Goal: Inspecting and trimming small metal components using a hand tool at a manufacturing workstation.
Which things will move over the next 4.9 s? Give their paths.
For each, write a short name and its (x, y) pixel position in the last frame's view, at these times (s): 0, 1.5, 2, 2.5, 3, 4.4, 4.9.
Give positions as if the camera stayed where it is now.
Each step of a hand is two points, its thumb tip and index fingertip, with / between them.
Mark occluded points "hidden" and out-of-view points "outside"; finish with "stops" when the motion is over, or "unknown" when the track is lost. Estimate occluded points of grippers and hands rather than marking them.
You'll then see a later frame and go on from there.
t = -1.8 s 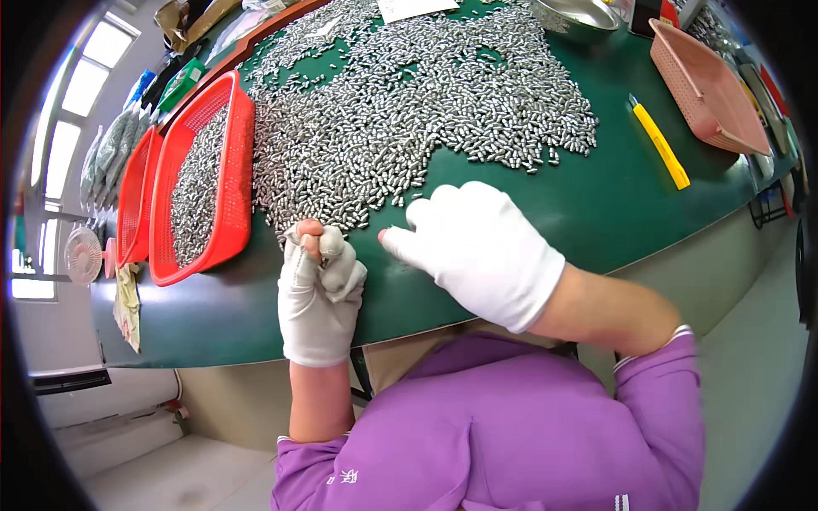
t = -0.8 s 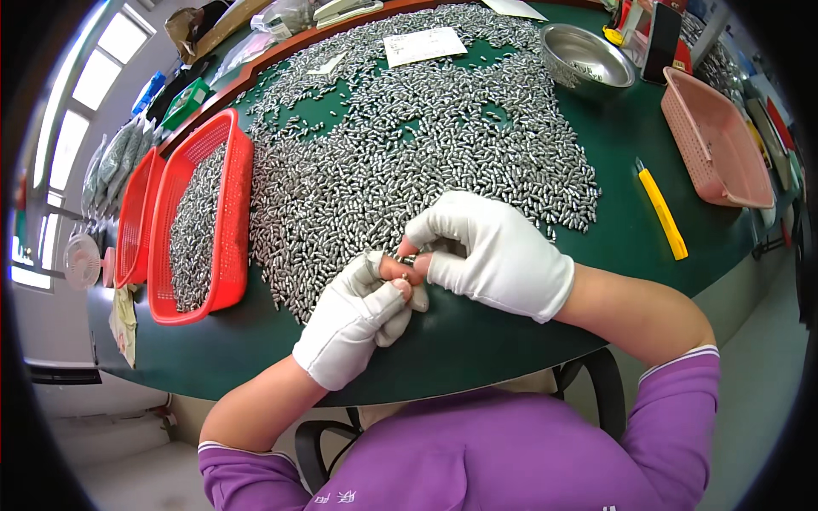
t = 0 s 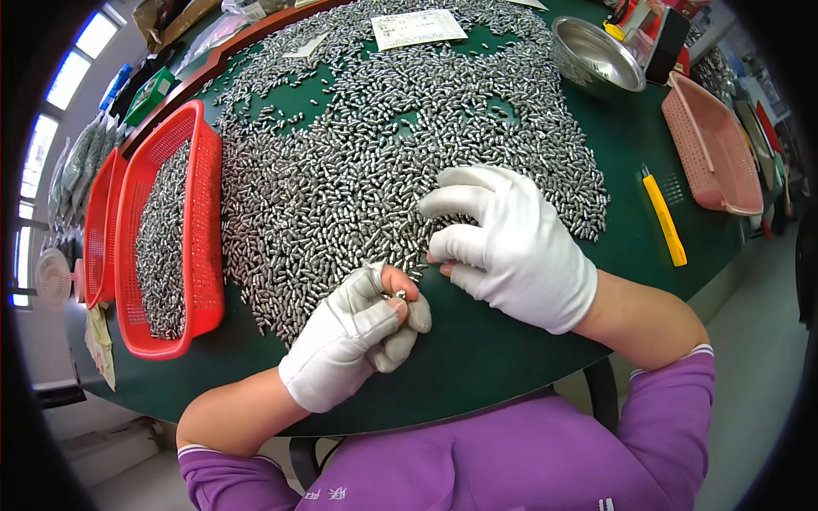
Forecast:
left hand: (398, 301)/(409, 294) (408, 290)/(419, 294) (406, 299)/(413, 295) (411, 291)/(419, 294) (397, 283)/(414, 292) (397, 287)/(420, 291) (402, 295)/(415, 294)
right hand: (453, 265)/(449, 252) (452, 253)/(449, 236) (435, 257)/(439, 237) (423, 285)/(431, 261) (445, 253)/(445, 236) (451, 240)/(452, 228) (455, 245)/(455, 232)

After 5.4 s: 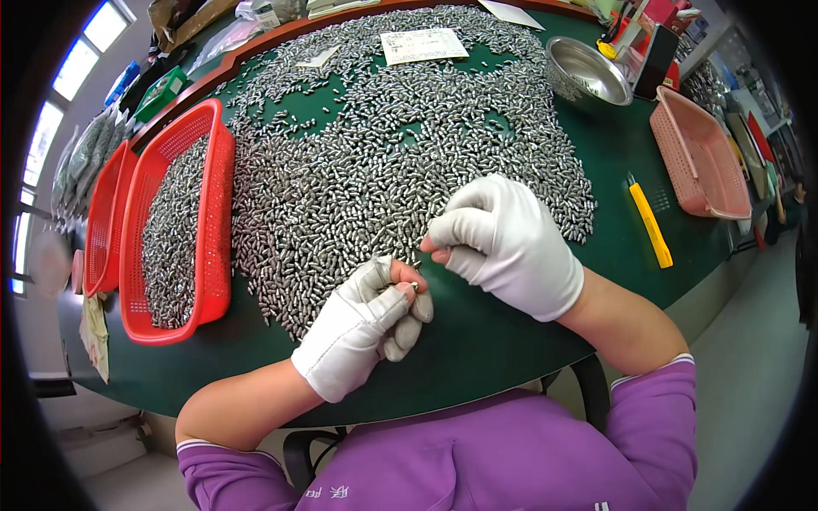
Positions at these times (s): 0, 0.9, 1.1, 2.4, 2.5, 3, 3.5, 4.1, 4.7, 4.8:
left hand: (410, 281)/(416, 287) (398, 279)/(414, 288) (408, 280)/(416, 286) (411, 284)/(408, 288) (411, 283)/(408, 286) (409, 279)/(415, 277) (395, 268)/(413, 281) (403, 277)/(407, 276) (401, 267)/(407, 253) (400, 265)/(403, 257)
right hand: (438, 259)/(437, 244) (443, 247)/(446, 232) (432, 276)/(435, 254) (439, 247)/(442, 234) (436, 248)/(439, 234) (425, 282)/(422, 265) (444, 234)/(437, 227) (433, 246)/(433, 235) (414, 268)/(408, 253) (412, 267)/(406, 252)

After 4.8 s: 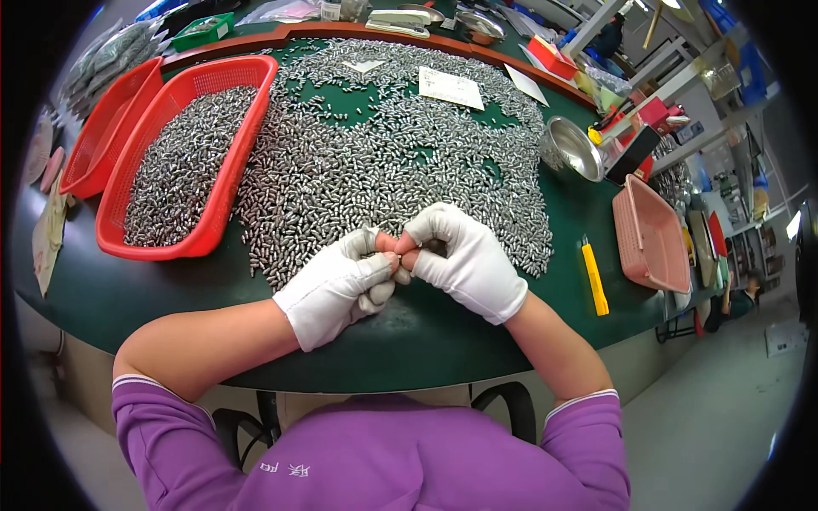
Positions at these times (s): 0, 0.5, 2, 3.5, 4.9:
left hand: (394, 253)/(395, 249) (384, 239)/(392, 252) (390, 246)/(394, 255) (398, 262)/(397, 261) (392, 255)/(393, 252)
right hand: (403, 258)/(401, 244) (432, 240)/(431, 230) (426, 236)/(424, 225) (410, 264)/(412, 249) (423, 244)/(419, 234)

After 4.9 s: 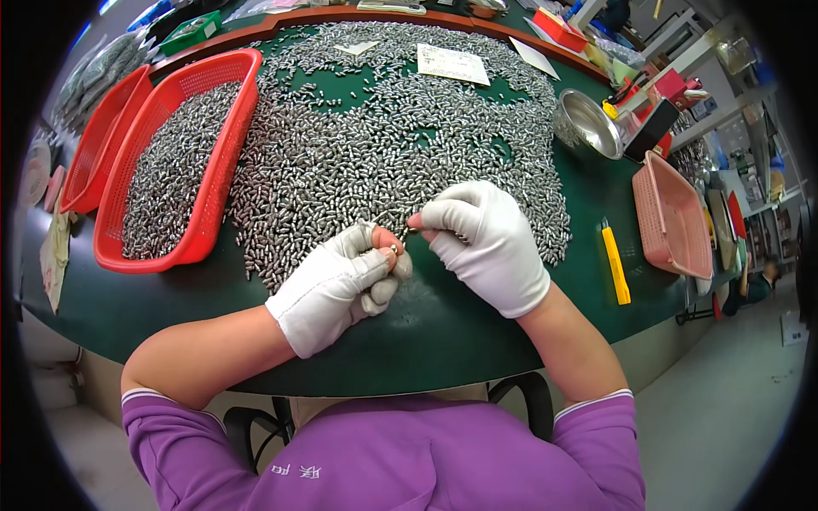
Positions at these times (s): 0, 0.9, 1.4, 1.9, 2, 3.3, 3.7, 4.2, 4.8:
yellow utility knife: (616, 262) (616, 262) (616, 262) (621, 256) (635, 261) (435, 372) (435, 372) (439, 372) (507, 301)
handful of small silver metal components: (392, 252) (211, 93) hidden hidden hidden hidden hidden hidden hidden
single small silver metal component: hidden hidden hidden hidden hidden (398, 339) (398, 342) (400, 343) (333, 308)
left hand: (392, 249)/(393, 246) (208, 67)/(218, 69) (172, 106)/(169, 103) (380, 327)/(384, 324) (381, 326)/(385, 324) (374, 339)/(376, 340) (377, 343)/(377, 342) (377, 345)/(380, 341) (330, 311)/(324, 302)
right hand: (427, 234)/(421, 225) (431, 217)/(427, 209) (540, 195)/(544, 183) (619, 260)/(627, 254) (633, 264)/(637, 256) (450, 406)/(440, 357) (454, 404)/(438, 355) (457, 405)/(441, 353) (470, 315)/(474, 318)

